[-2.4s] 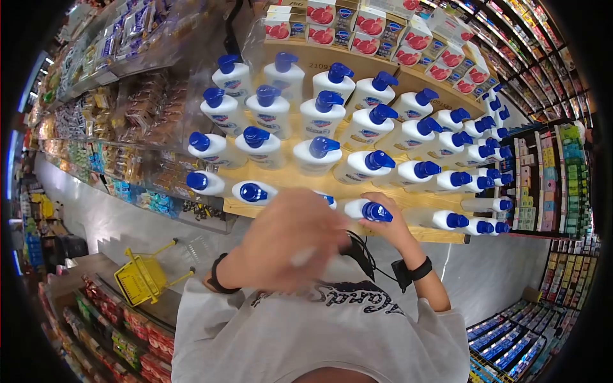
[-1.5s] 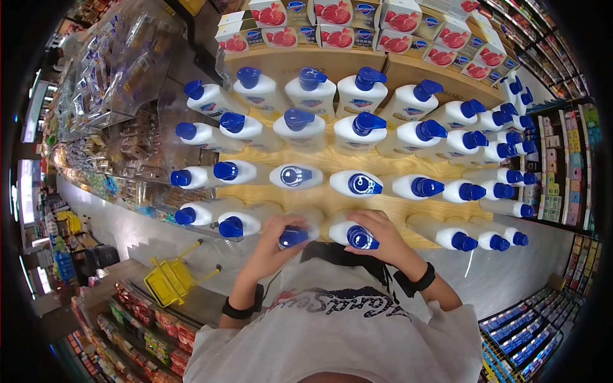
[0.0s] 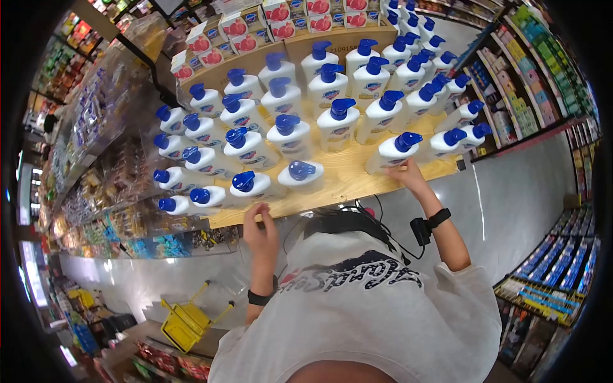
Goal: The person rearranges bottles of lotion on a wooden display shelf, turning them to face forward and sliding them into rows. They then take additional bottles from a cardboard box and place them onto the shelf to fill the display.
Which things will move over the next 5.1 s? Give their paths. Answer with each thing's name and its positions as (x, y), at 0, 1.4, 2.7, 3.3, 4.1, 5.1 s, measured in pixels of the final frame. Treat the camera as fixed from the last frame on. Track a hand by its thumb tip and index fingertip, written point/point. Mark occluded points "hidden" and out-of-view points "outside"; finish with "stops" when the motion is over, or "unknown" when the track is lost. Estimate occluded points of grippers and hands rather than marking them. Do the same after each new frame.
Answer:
white lotion bottle with blue pump: (396, 151) (351, 161) stops
white lotion bottle with blue pump: (445, 143) (445, 143) (435, 146) (425, 156) (401, 152) (402, 147)
left hand: (265, 210)/(260, 201) (381, 203)/(386, 187) (411, 173)/(406, 146) (415, 176)/(404, 162) (394, 179)/(383, 162) (361, 155)/(346, 143)
right hand: (386, 170)/(395, 154) (412, 178)/(409, 171) (438, 179)/(437, 154) (418, 175)/(419, 145) (392, 173)/(394, 156) (447, 146)/(454, 131)

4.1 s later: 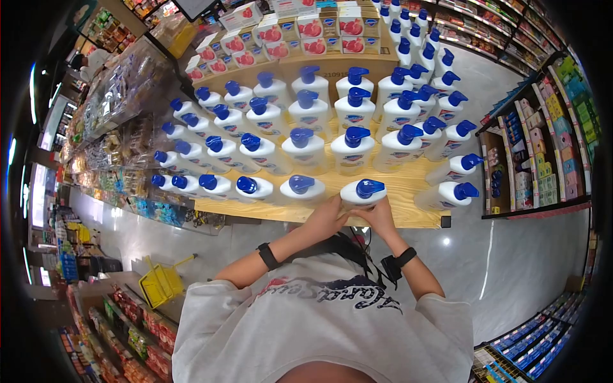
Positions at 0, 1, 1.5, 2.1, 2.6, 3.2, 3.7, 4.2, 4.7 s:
white lotion bottle with blue pump: (450, 194) (450, 194) (449, 195) (417, 196) (411, 193) (415, 193) (411, 188) (409, 192) (407, 195)
left hand: (347, 217)/(343, 198) (312, 185)/(299, 171) (310, 183)/(302, 175) (308, 180)/(300, 175) (310, 185)/(299, 175) (313, 194)/(300, 174) (313, 195)/(300, 175) (310, 196)/(296, 175) (306, 191)/(294, 175)
right hand: (353, 211)/(364, 194) (410, 199)/(422, 185) (449, 184)/(464, 184) (414, 182)/(424, 184) (406, 182)/(417, 181) (411, 182)/(420, 181) (407, 178)/(415, 178) (403, 182)/(415, 181) (423, 208)/(440, 190)

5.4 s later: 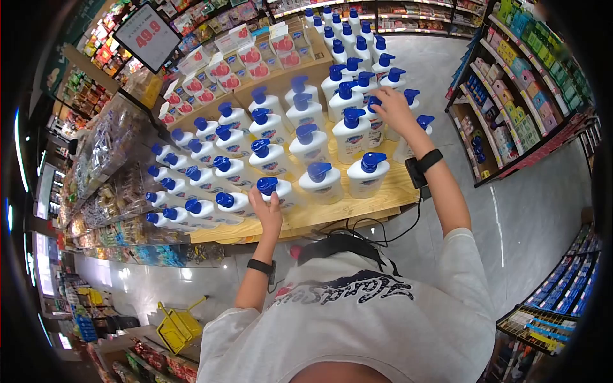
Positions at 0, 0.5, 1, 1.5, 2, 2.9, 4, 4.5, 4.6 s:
white lotion bottle with blue pump: (375, 117) (383, 127) (396, 161) (425, 164) (423, 163) hidden (426, 159) stops
white lotion bottle with blue pump: (365, 88) (365, 88) (365, 88) (365, 88) (365, 88) (365, 88) (370, 96) (381, 109) (380, 113)
left hand: (275, 192)/(262, 184) (275, 192)/(262, 184) (274, 192)/(261, 184) (273, 191)/(260, 183) (273, 191)/(259, 184) (270, 205)/(248, 189) (372, 220)/(374, 209) (378, 208)/(380, 196) (377, 208)/(379, 196)
right hand: (374, 106)/(372, 93) (379, 113)/(385, 101) (400, 145)/(405, 135) (436, 155)/(437, 144) (434, 154)/(434, 143) (352, 124)/(347, 111) (365, 83)/(361, 80) (374, 96)/(382, 90) (375, 101)/(382, 95)

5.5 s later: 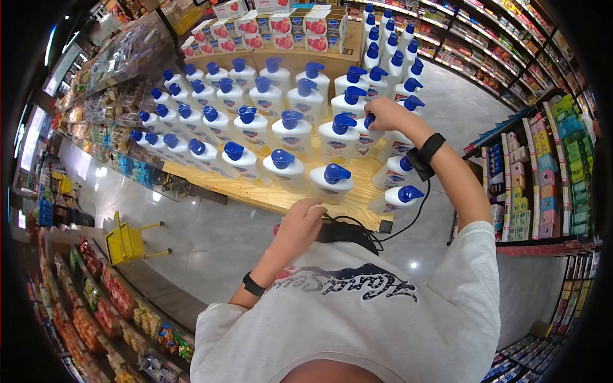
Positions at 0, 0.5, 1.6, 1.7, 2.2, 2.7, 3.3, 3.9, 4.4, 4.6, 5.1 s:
white lotion bottle with blue pump: (398, 198) (398, 198) (398, 198) (398, 198) (398, 198) (398, 198) (398, 198) (398, 198) (390, 197) (387, 188) (358, 164)
white lotion bottle with blue pump: (375, 84) (375, 84) (377, 92) (377, 92) (382, 92) (378, 102) stops
left hand: (319, 220)/(323, 211) (321, 214)/(325, 206) (323, 208)/(327, 198) (323, 207)/(327, 197) (323, 205)/(327, 196) (324, 206)/(328, 197) (326, 208)/(329, 199) (320, 207)/(325, 200) (344, 192)/(334, 163) stops
right hand: (373, 129)/(371, 116) (378, 124)/(377, 116) (378, 83)/(377, 72) (379, 83)/(379, 73) (382, 84)/(388, 75) (382, 99)/(378, 87) (348, 100)/(345, 89) (378, 105)/(380, 96) (399, 206)/(403, 189) (393, 193)/(396, 179) (361, 165)/(367, 153)

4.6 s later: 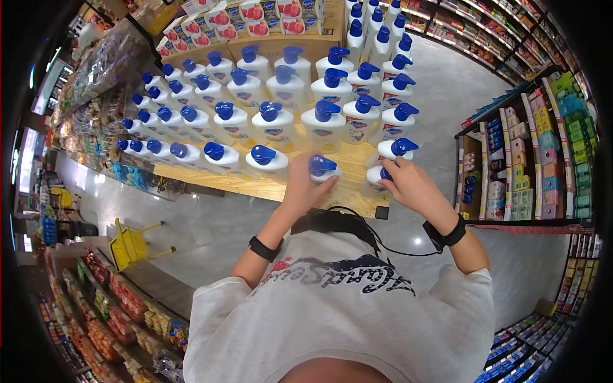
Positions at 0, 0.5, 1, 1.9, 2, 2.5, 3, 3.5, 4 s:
white lotion bottle with blue pump: (395, 151) (395, 151) (391, 152) (395, 165) (396, 165) (411, 164) (411, 164) (404, 164) (399, 165)
white lotion bottle with blue pump: (378, 176) (346, 152) (345, 149) (345, 149) (345, 149) (344, 153) (359, 157) stops
right hand: (384, 183)/(387, 166) (348, 154)/(354, 140) (395, 153)/(398, 136) (403, 166)/(405, 152) (402, 160)/(404, 146) (351, 154)/(348, 139) (368, 156)/(366, 141) (385, 157)/(386, 136) (407, 170)/(409, 153)

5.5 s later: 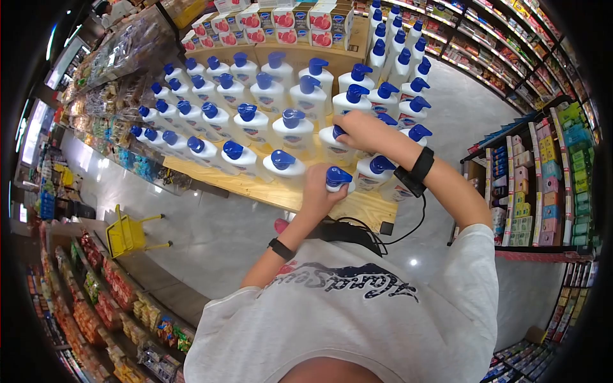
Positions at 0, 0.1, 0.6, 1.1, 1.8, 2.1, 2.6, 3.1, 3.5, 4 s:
white lotion bottle with blue pump: (382, 124) (382, 124) (382, 124) (382, 124) (377, 133) stops
right hand: (342, 139)/(341, 127) (340, 138)/(340, 126) (340, 139)/(343, 129) (339, 144)/(341, 131) (382, 131)/(382, 116) (383, 132)/(383, 119) (423, 135)/(421, 119) (417, 144)/(420, 132) (414, 135)/(417, 125) (358, 97)/(353, 81)

